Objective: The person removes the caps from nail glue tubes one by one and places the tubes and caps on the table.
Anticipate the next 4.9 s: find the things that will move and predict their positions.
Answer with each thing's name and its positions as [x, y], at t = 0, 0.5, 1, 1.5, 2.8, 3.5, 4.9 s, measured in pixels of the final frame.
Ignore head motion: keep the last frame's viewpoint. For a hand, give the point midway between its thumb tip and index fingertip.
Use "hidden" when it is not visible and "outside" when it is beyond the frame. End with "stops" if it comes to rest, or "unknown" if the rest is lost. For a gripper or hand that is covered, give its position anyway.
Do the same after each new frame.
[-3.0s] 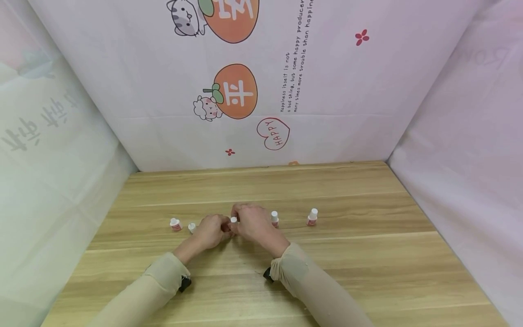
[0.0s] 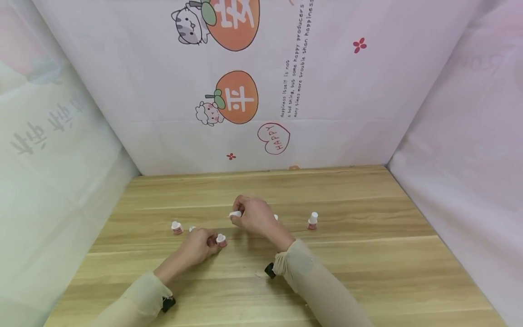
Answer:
pink nail glue tube: [221, 241] [212, 246] [204, 248] [198, 248] [185, 243] stops
white glue cap with brush: [237, 214] [234, 218] [228, 221] [224, 223] [206, 222] stops
left hand: [225, 247] [216, 252] [207, 253] [202, 253] [188, 249] [187, 249] [193, 262]
right hand: [238, 215] [235, 218] [230, 222] [226, 224] [212, 223] [212, 223] [229, 227]

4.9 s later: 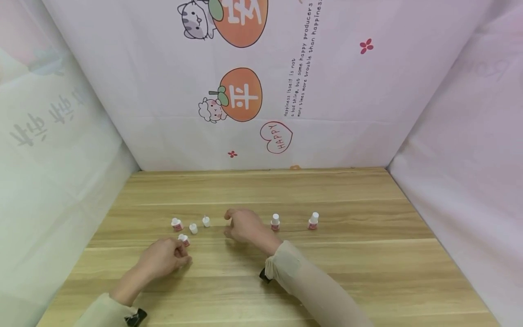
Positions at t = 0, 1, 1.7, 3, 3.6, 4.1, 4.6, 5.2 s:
pink nail glue tube with white cap: [275, 222] [275, 222] hidden hidden [275, 222] [275, 222] [268, 222] [256, 224]
left hand: [193, 260] [222, 253] [233, 244] [247, 233] [249, 230] stops
right hand: [230, 225] [243, 229] [253, 227] [274, 218] [280, 217] [279, 219] [271, 221] [260, 224]

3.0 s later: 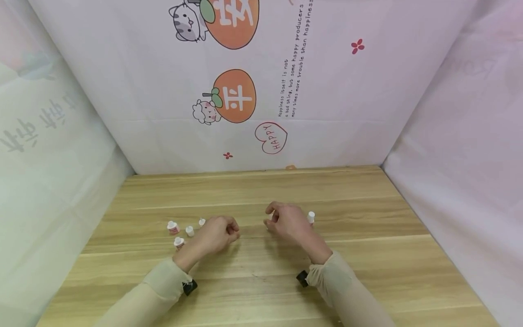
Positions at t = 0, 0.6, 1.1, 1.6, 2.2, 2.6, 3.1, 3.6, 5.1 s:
pink nail glue tube with white cap: hidden [272, 223] [271, 222] [264, 223] [252, 225] [248, 225] stops
right hand: [271, 219] [276, 217] [275, 220] [268, 221] [256, 225] stops

